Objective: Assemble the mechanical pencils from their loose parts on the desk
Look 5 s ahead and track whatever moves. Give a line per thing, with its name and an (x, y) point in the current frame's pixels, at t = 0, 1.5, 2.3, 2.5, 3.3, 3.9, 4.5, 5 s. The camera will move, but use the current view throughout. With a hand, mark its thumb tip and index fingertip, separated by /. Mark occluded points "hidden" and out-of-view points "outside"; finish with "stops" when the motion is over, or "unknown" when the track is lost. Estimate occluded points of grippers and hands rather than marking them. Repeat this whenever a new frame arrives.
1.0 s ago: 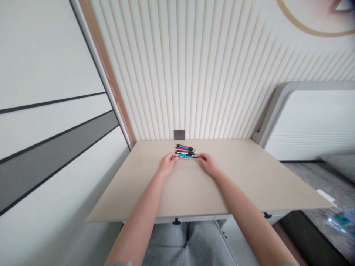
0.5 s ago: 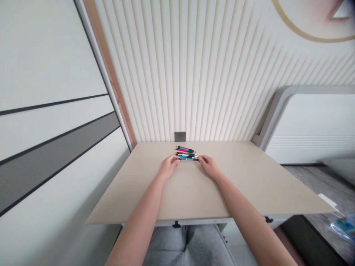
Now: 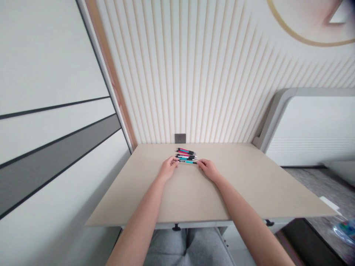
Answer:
teal pen barrel with black clip: (186, 161) (181, 159) (183, 166) (183, 166) (179, 166) stops
black pen grip section: (195, 163) (205, 163) hidden hidden (205, 163) stops
left hand: (179, 162)/(179, 161) (175, 160)/(175, 159) (179, 162)/(178, 160) (179, 162)/(178, 160) (177, 159)/(177, 158) (178, 161)/(179, 162) (177, 157)/(180, 156) (182, 155)/(184, 150)
right hand: (198, 162)/(197, 164) (205, 164)/(203, 161) (191, 170)/(190, 169) (190, 171)/(190, 170) (189, 171)/(188, 172) (188, 169)/(187, 169) (186, 159)/(186, 161) (189, 157)/(187, 158)

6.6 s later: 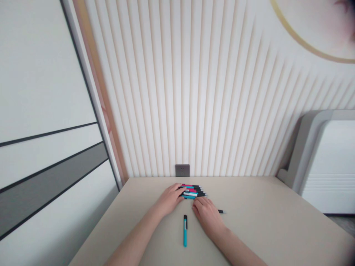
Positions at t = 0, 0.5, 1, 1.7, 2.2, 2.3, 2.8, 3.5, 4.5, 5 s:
teal pen barrel with black clip: (185, 231) (185, 232) (177, 214) (177, 217) (175, 215) (174, 215) (165, 212) (167, 214) stops
black pen grip section: (221, 211) (221, 211) (221, 211) (221, 211) (221, 211) (221, 211) (217, 212) (199, 232) (211, 215) (220, 210)
thin white refill tube: hidden hidden hidden hidden hidden hidden (206, 210) (193, 229) (192, 218) (209, 214)
left hand: (183, 198)/(188, 190) (188, 217)/(184, 222) (178, 214)/(177, 218) (179, 217)/(184, 207) (178, 213)/(182, 207) (177, 213)/(181, 209) (168, 211)/(172, 206) (193, 232)/(193, 232) (188, 233)/(194, 230) (210, 229)/(211, 234)
right hand: (195, 206)/(195, 209) (196, 206)/(194, 210) (195, 208)/(192, 209) (189, 215)/(188, 218) (189, 214)/(189, 216) (188, 214)/(188, 215) (213, 212)/(211, 210) (199, 232)/(194, 232) (211, 217)/(205, 216) (217, 207)/(213, 206)

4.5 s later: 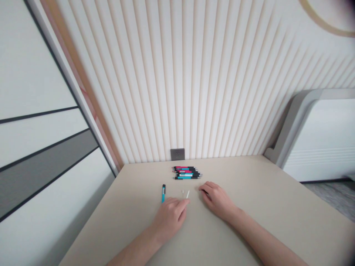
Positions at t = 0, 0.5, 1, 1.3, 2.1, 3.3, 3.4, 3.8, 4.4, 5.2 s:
black pen grip section: (204, 191) (212, 186) (211, 186) (193, 203) (194, 204) (195, 205) (195, 205) (195, 205) (192, 201) (191, 199)
thin white refill tube: (187, 195) (206, 191) stops
left hand: (184, 207)/(189, 205) (203, 202)/(205, 206) (206, 212)/(208, 207) (196, 208)/(195, 207) (197, 210)/(196, 214) (198, 211)/(197, 216) (197, 210)/(197, 215) (198, 210)/(197, 215) (196, 206)/(195, 209) (192, 201)/(192, 200)
right hand: (205, 192)/(199, 192) (210, 184)/(206, 183) (207, 184)/(205, 183) (195, 195)/(196, 197) (206, 191)/(203, 190) (202, 191)/(199, 192) (205, 188)/(201, 188) (214, 184)/(212, 185) (212, 186)/(210, 182) (198, 199)/(195, 198)

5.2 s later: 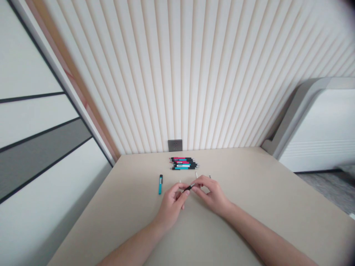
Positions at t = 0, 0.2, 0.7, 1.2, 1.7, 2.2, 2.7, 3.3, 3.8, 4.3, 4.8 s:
black pen grip section: (187, 189) (188, 190) (190, 190) (190, 191) (190, 191) (190, 190) (189, 189) (189, 191) (191, 193) (215, 176) (215, 177)
silver cone pen tip: (192, 186) (193, 187) (193, 186) (194, 188) (193, 187) (215, 165) (224, 173) stops
left hand: (189, 191)/(189, 190) (190, 193)/(190, 191) (190, 192)/(192, 194) (190, 192)/(193, 194) (190, 194)/(193, 197) (191, 194)/(191, 196) (190, 193)/(190, 193) (190, 192)/(189, 194) (190, 191)/(190, 195) (179, 188)/(182, 184) (181, 192)/(186, 188)
right hand: (194, 189)/(192, 188) (194, 188)/(193, 189) (195, 189)/(190, 185) (195, 188)/(189, 189) (193, 187)/(193, 190) (217, 167)/(214, 167) (229, 175)/(224, 174) (192, 195)/(188, 186) (193, 203)/(187, 186) (214, 181)/(212, 171) (216, 184)/(213, 172)

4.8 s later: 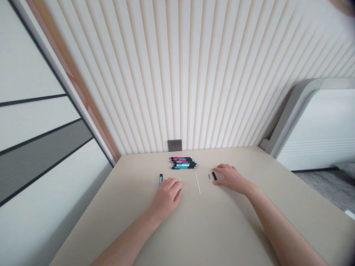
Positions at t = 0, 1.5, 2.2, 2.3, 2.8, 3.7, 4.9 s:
teal pen with black grip: (184, 168) (184, 168) (184, 168) (184, 168) (184, 168) (188, 171) (192, 187)
left hand: (181, 190)/(185, 187) (183, 193)/(186, 193) (184, 194)/(187, 195) (184, 194)/(187, 195) (183, 192)/(186, 192) (176, 184)/(178, 175) (179, 185)/(181, 183)
right hand: (215, 182)/(212, 171) (212, 179)/(209, 171) (206, 180)/(203, 177) (206, 180)/(203, 176) (196, 169)/(194, 169) (198, 170)/(198, 171) (200, 189)/(204, 200)

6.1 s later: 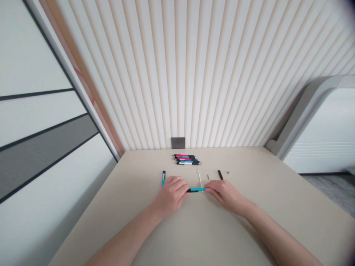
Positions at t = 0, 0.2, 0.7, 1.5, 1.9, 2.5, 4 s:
teal pen with black grip: (199, 190) (198, 189) (197, 187) (195, 179) stops
left hand: (189, 193)/(191, 192) (190, 193)/(190, 191) (186, 188)/(187, 187) (180, 181)/(182, 180) stops
right hand: (206, 190)/(205, 195) (206, 190)/(205, 194) (205, 187)/(203, 192) (210, 177)/(205, 179) (210, 178)/(206, 178) (209, 178)/(206, 178) (207, 184)/(203, 182)

